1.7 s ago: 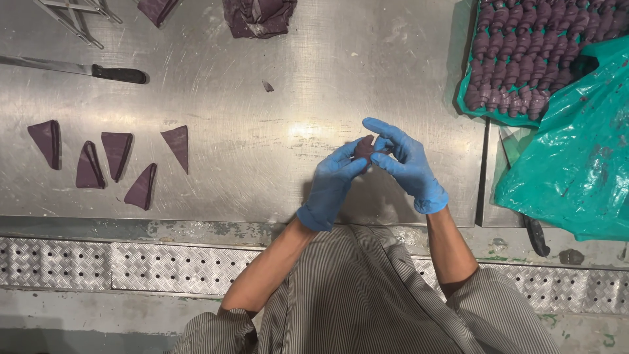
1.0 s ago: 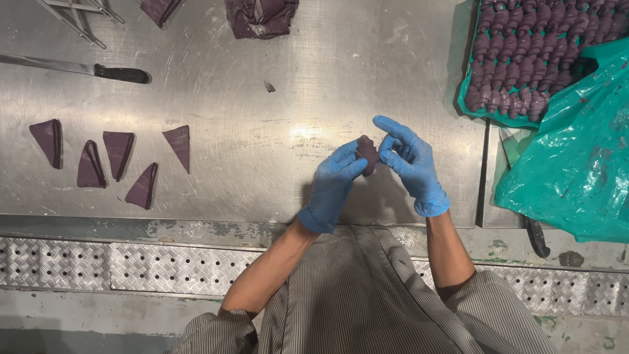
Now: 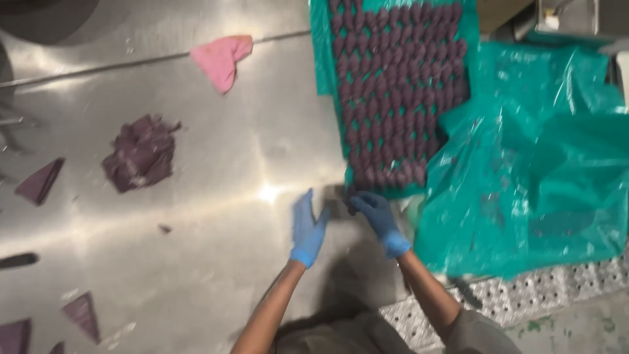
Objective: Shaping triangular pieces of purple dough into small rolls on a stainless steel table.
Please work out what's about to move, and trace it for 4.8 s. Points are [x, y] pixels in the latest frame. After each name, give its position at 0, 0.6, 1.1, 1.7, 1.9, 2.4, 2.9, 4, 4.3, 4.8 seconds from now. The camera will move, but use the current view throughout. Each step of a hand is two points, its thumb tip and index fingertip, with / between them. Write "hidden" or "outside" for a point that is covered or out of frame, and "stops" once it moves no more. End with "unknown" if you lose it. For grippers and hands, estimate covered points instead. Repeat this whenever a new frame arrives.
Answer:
purple dough roll: [350, 200] outside outside outside outside outside outside hidden hidden hidden
purple dough piece: [40, 183] [40, 183] [40, 183] [40, 183] [43, 185] [18, 186] hidden [265, 309] [261, 301] [258, 292]
left hand: [326, 212]/[313, 195] [329, 226]/[310, 204] [329, 212]/[321, 198] [80, 206]/[57, 214] [57, 182]/[46, 193] [54, 178]/[30, 174] [220, 263]/[221, 252] [273, 318]/[276, 309] [288, 334]/[278, 315] [297, 336]/[282, 306]
right hand: [356, 199]/[352, 196] outside [378, 31]/[381, 32] [346, 207]/[348, 193] [331, 225]/[337, 211] [296, 243]/[303, 229] [223, 240]/[201, 253] [266, 288]/[261, 287] [266, 286]/[261, 285] [260, 264]/[256, 265]

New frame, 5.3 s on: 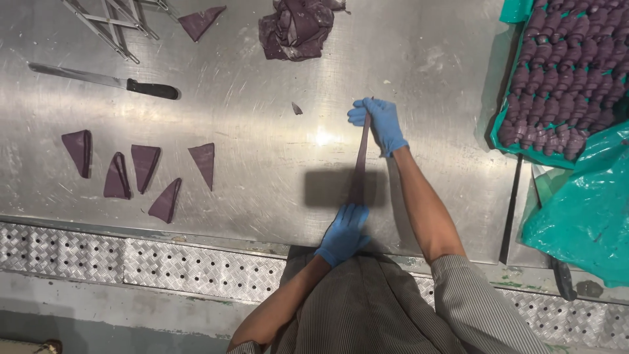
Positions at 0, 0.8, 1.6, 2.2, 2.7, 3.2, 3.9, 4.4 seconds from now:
purple dough piece: [360, 172] [358, 192] [360, 182] [360, 181] [360, 183] [363, 184] stops
left hand: [369, 241]/[366, 208] [338, 215]/[346, 208] [347, 215]/[352, 208] [353, 206]/[354, 193] [347, 206]/[354, 198] [352, 203]/[358, 194] [359, 204]/[358, 190] [363, 204]/[364, 185]
right hand: [365, 100]/[355, 105] [367, 222]/[366, 213] [363, 220]/[364, 208] [361, 210]/[366, 201] [361, 210]/[362, 201] [362, 209]/[365, 198] [363, 206]/[364, 196] [366, 202]/[368, 190]

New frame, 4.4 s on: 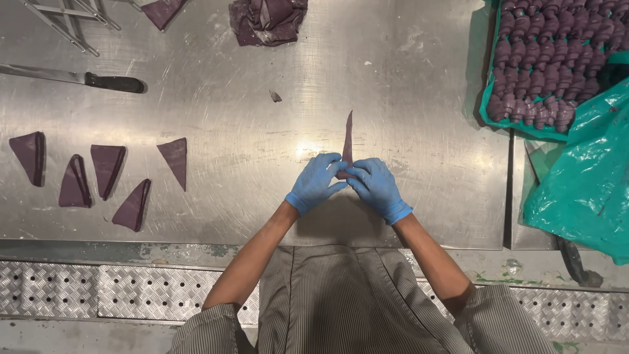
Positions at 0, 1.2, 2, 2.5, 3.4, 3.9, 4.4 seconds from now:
purple dough piece: [346, 164] [349, 153] [353, 151] [360, 164] [365, 173] [370, 173] [364, 167]
left hand: [346, 184]/[344, 165] [350, 159]/[353, 138] [341, 151]/[356, 146] [353, 170]/[365, 158] [361, 181]/[373, 172] [364, 181]/[375, 170] [360, 179]/[373, 160]
right hand: [349, 182]/[349, 170] [355, 163]/[367, 138] [363, 155]/[358, 129] [368, 168]/[365, 138] [381, 174]/[376, 146] stops

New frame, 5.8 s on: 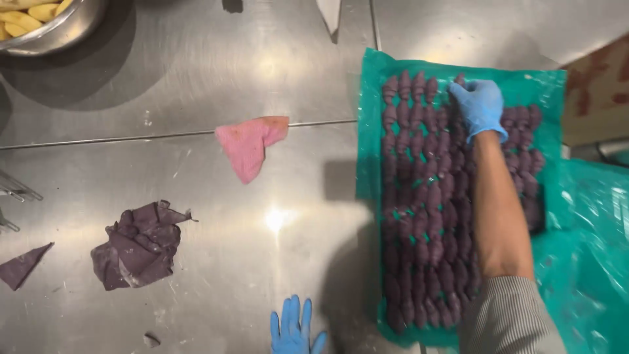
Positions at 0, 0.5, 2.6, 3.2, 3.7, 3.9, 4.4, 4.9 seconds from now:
purple dough piece: [459, 88] [403, 135] [403, 135] [403, 135] hidden hidden hidden hidden
right hand: [451, 84]/[460, 93] [446, 110]/[455, 113] outside [254, 332]/[239, 326] [256, 323]/[251, 311] [253, 329]/[251, 317] [248, 350]/[245, 342] [252, 305]/[248, 304]

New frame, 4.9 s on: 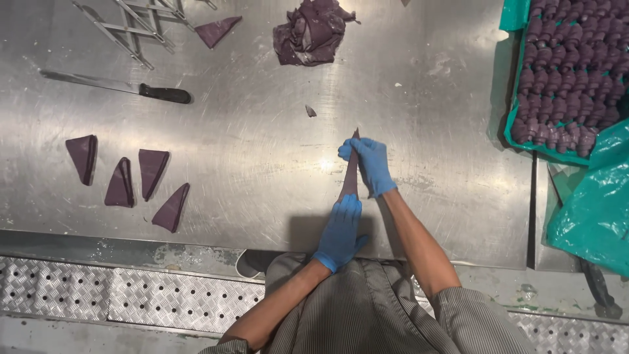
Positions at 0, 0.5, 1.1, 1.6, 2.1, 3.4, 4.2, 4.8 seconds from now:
left hand: [369, 239]/[357, 202] [368, 236]/[359, 201] [337, 210]/[340, 197] [337, 203]/[341, 198] [336, 205]/[336, 196] [341, 201]/[344, 189] [348, 197]/[348, 182] [352, 197]/[355, 178]
right hand: [352, 142]/[347, 144] [353, 105]/[346, 108] [359, 212]/[363, 195] [362, 208]/[364, 200] [364, 206]/[365, 198] [351, 203]/[353, 192] [352, 200]/[355, 186] [353, 200]/[355, 186]

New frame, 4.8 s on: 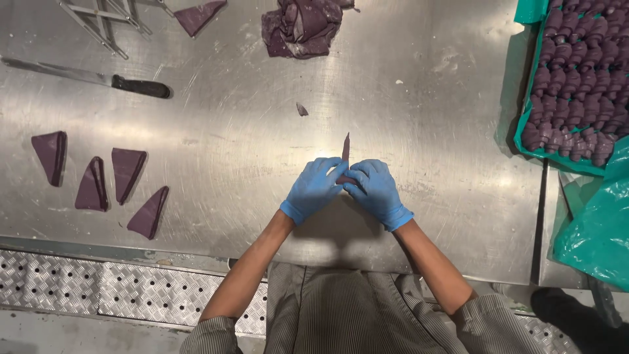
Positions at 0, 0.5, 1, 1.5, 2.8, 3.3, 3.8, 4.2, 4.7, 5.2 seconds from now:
purple dough piece: [345, 174] [361, 162] [371, 174] [344, 186] [467, 143] [516, 85] outside outside stops
left hand: [344, 183]/[348, 163] [351, 166]/[353, 150] [361, 184]/[373, 167] [342, 193]/[359, 178] [431, 156]/[440, 137] [422, 109]/[405, 82] [388, 143]/[379, 115] [386, 145]/[381, 116] unknown
right hand: [345, 186]/[348, 172] [359, 175]/[366, 139] [374, 187]/[371, 148] [358, 193]/[360, 154] [449, 157]/[453, 121] [491, 95]/[477, 94] outside outside [394, 127]/[398, 130] [319, 157]/[322, 162]

